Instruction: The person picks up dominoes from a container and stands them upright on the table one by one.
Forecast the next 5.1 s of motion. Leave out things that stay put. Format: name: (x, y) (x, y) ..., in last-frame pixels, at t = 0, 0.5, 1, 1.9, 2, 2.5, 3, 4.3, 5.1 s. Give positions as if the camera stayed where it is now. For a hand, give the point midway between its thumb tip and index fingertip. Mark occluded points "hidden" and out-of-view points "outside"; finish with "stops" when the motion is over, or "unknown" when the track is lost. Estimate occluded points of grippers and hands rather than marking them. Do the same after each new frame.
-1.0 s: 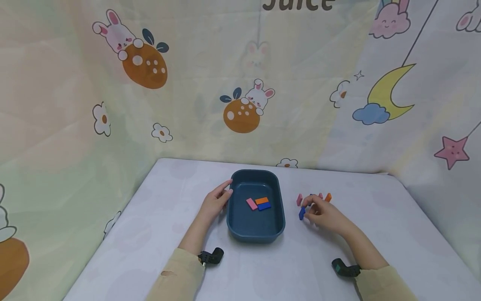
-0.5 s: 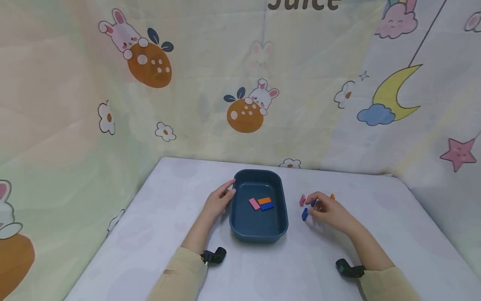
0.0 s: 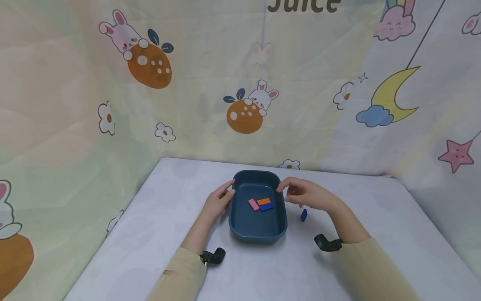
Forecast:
pink domino: (254, 205) (254, 205) (254, 205) (247, 199) (246, 199) (244, 193) (247, 181) (317, 210) (316, 217)
right hand: (283, 196) (252, 190) (246, 195) (247, 200) (246, 200) (245, 194) (249, 183) (321, 214) (320, 218)

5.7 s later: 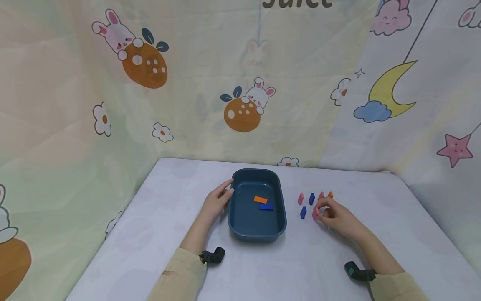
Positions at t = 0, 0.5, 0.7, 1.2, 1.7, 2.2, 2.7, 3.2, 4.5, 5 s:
orange domino: (260, 200) (260, 200) (260, 200) (260, 200) (260, 200) (259, 200) (253, 199) (249, 196) (272, 184) (315, 195)
right hand: (320, 215) (321, 209) (319, 206) (291, 190) (257, 181) (252, 196) (248, 195) (250, 198) (276, 184) (318, 195)

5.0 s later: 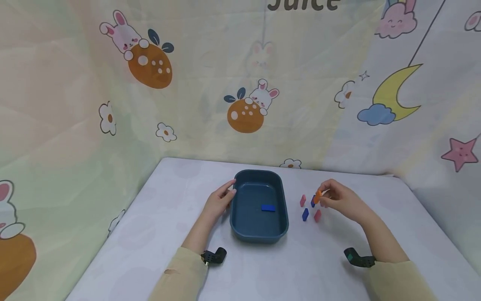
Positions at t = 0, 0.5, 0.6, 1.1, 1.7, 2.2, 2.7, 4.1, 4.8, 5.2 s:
orange domino: (318, 197) (328, 214) stops
blue domino: (268, 208) (268, 208) (268, 208) (268, 208) (268, 208) (268, 208) (268, 208) (252, 202) (248, 201) (248, 197)
right hand: (321, 197) (333, 213) (334, 214) (334, 215) (335, 212) (327, 204) (285, 194) (247, 199) (249, 203) (249, 198)

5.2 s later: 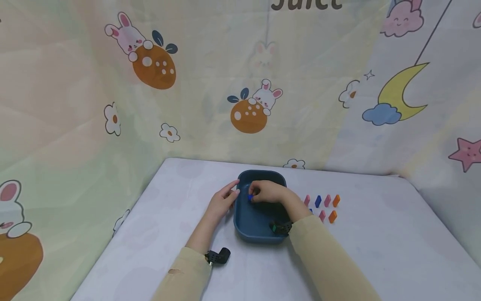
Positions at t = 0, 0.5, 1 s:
blue domino: (251, 197) (265, 183) (316, 197)
right hand: (252, 198) (268, 185) (316, 195)

